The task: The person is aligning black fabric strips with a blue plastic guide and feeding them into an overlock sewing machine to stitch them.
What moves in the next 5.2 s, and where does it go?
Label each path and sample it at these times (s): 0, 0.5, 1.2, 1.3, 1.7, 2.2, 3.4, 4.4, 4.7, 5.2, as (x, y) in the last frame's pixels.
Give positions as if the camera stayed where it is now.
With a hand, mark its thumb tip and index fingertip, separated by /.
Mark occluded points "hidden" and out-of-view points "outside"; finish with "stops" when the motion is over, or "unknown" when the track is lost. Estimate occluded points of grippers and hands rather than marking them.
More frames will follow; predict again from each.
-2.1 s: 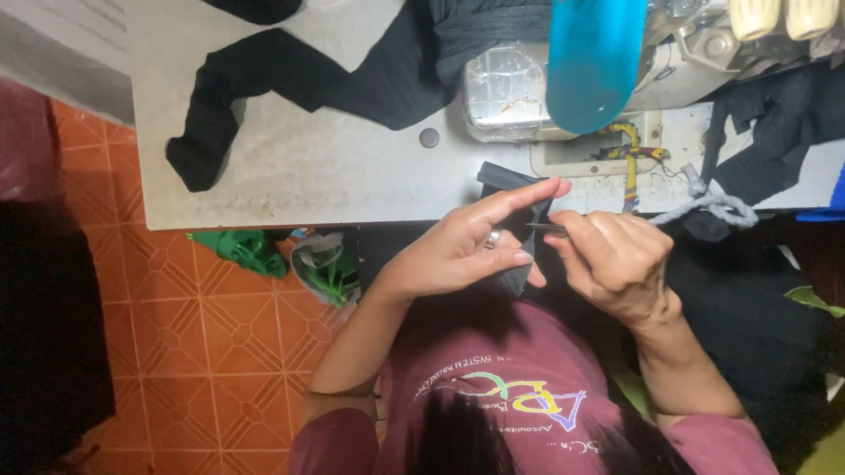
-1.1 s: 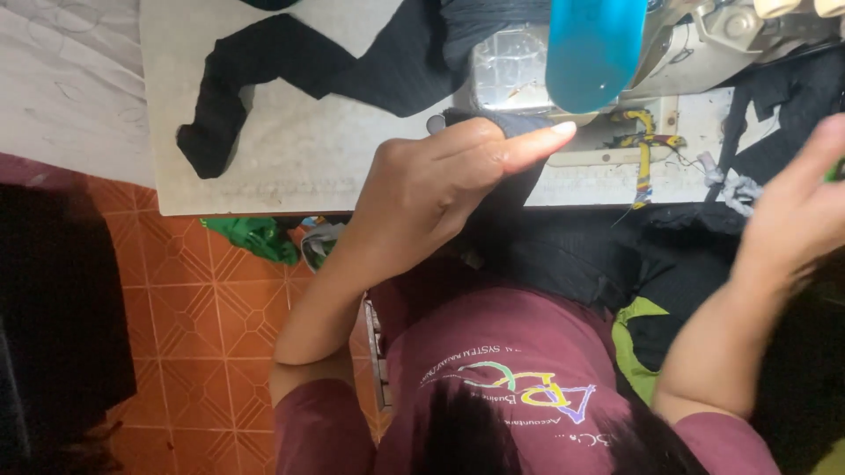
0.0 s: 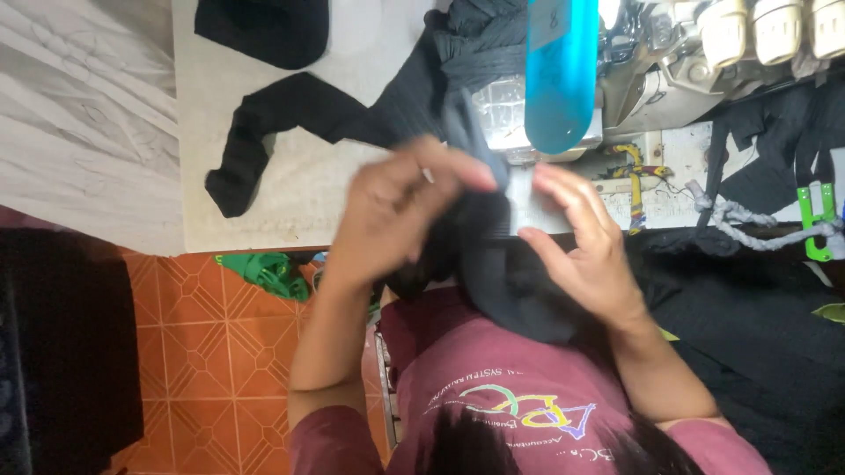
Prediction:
long dark ribbed fabric strip: (486, 224) (446, 268) (531, 256) (509, 264) (516, 181) (555, 171) (547, 229) (552, 231) (553, 228) (544, 223)
left hand: (452, 175)/(481, 182) (349, 304)/(373, 319) (505, 301)/(489, 211) (532, 317)/(509, 211) (516, 115)/(507, 114) (490, 128)/(495, 135) (491, 140)/(496, 124) (453, 170)/(457, 158) stops
right hand: (530, 228)/(536, 186) (538, 241)/(529, 236) (562, 209)/(562, 208) (518, 220)/(518, 219) (630, 138)/(615, 130) (517, 232)/(514, 222) (547, 254)/(532, 260) (550, 263)/(591, 211) (552, 261)/(577, 221) (548, 262)/(568, 225)

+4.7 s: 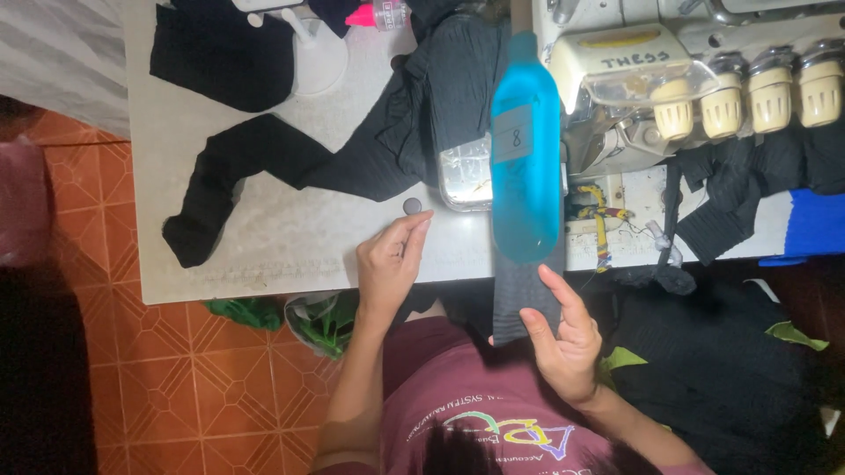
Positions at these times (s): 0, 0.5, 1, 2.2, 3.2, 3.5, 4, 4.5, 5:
long dark ribbed fabric strip: (526, 280) (517, 274) (518, 271) (519, 269) (453, 47) (448, 30) (453, 160) stops
left hand: (425, 226)/(428, 214) (424, 226)/(428, 215) (425, 227)/(428, 214) (437, 227)/(442, 213) (499, 115)/(496, 61) (491, 67)/(442, 72) (463, 180)/(443, 184) (462, 185)/(456, 163) (436, 197)/(426, 172)
right hand: (526, 312)/(548, 273) (522, 314)/(540, 276) (524, 315)/(541, 277) (524, 270)/(541, 230) (537, 214)/(536, 171) (529, 249)/(518, 229) (554, 189)/(553, 172) (560, 195)/(561, 178) (539, 244)/(528, 241)

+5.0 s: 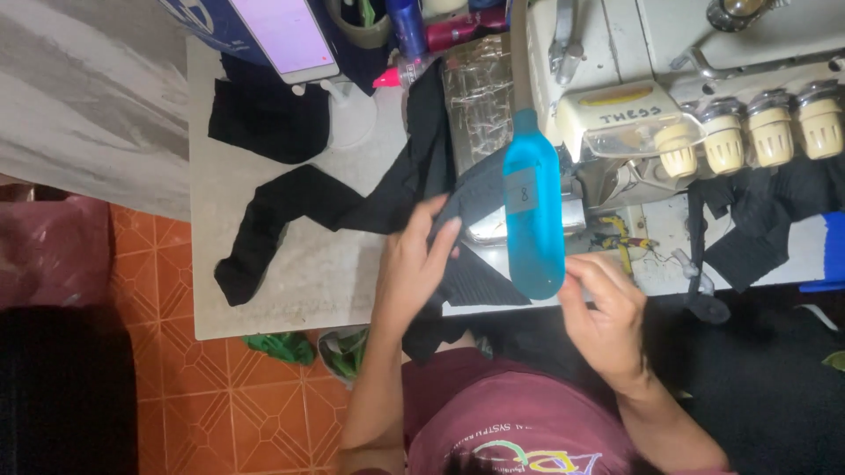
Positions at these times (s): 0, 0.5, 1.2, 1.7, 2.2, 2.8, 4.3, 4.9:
long dark ribbed fabric strip: (473, 198) (499, 332) (490, 300) (560, 318) (541, 329) (539, 324) (535, 320) (529, 320)
left hand: (460, 233)/(449, 211) (487, 275)/(496, 246) (496, 206)/(506, 200) (516, 234)/(509, 255) (499, 228)/(499, 227) (496, 234)/(502, 208) (507, 239)/(501, 210) (495, 238)/(496, 210)
right hand: (559, 275)/(549, 271) (522, 296)/(511, 271) (488, 328)/(487, 318) (545, 407)/(539, 396) (519, 430)/(501, 422) (513, 418)/(504, 426) (519, 393)/(513, 403) (528, 377)/(562, 401)

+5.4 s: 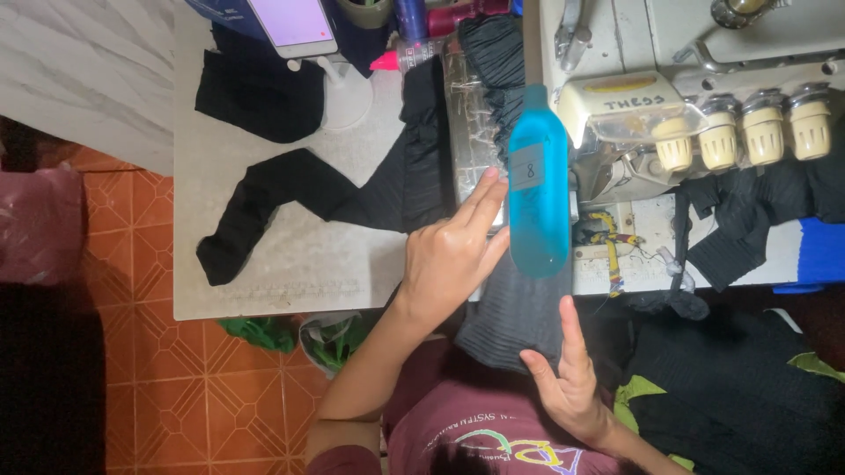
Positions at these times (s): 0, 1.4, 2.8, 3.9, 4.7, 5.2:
long dark ribbed fabric strip: (518, 303) (489, 142) (475, 151) stops
dark ribbed fabric piece: hidden hidden (465, 325) (547, 331) (506, 298) (513, 303)
left hand: (504, 223)/(501, 186) (504, 176)/(506, 132) outside outside (525, 327)/(520, 298) (511, 298)/(491, 315)
right hand: (529, 357)/(566, 304) (536, 250)/(522, 249) (484, 293)/(452, 273) (562, 306)/(537, 301) (528, 314)/(519, 316) (502, 341)/(510, 291)

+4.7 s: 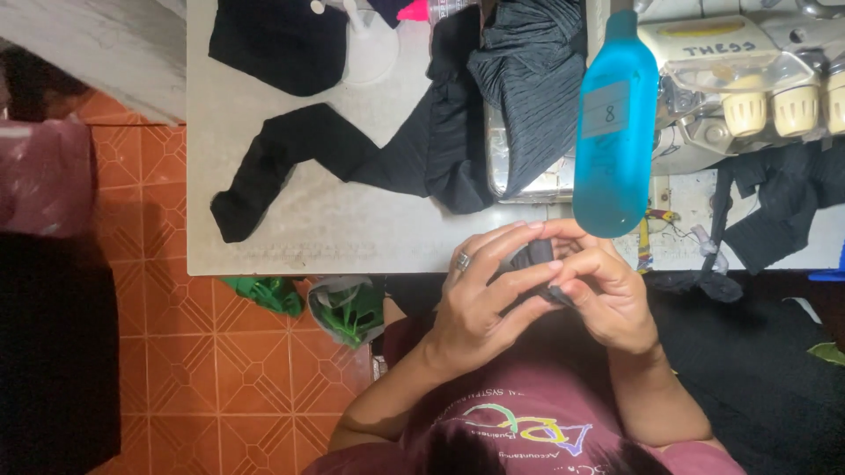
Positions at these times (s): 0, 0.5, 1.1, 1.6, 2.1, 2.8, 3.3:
left hand: (559, 295)/(558, 264) (547, 263)/(523, 280) (485, 303)/(478, 312) (477, 332)/(483, 296) (444, 305)/(430, 287) (417, 352)/(414, 327) (451, 336)/(453, 313)
right hand: (562, 282)/(550, 284) (531, 308)/(542, 258) (505, 313)/(496, 300) (579, 233)/(572, 239) (532, 304)/(529, 303) (507, 317)/(507, 315) (509, 317)/(506, 316)

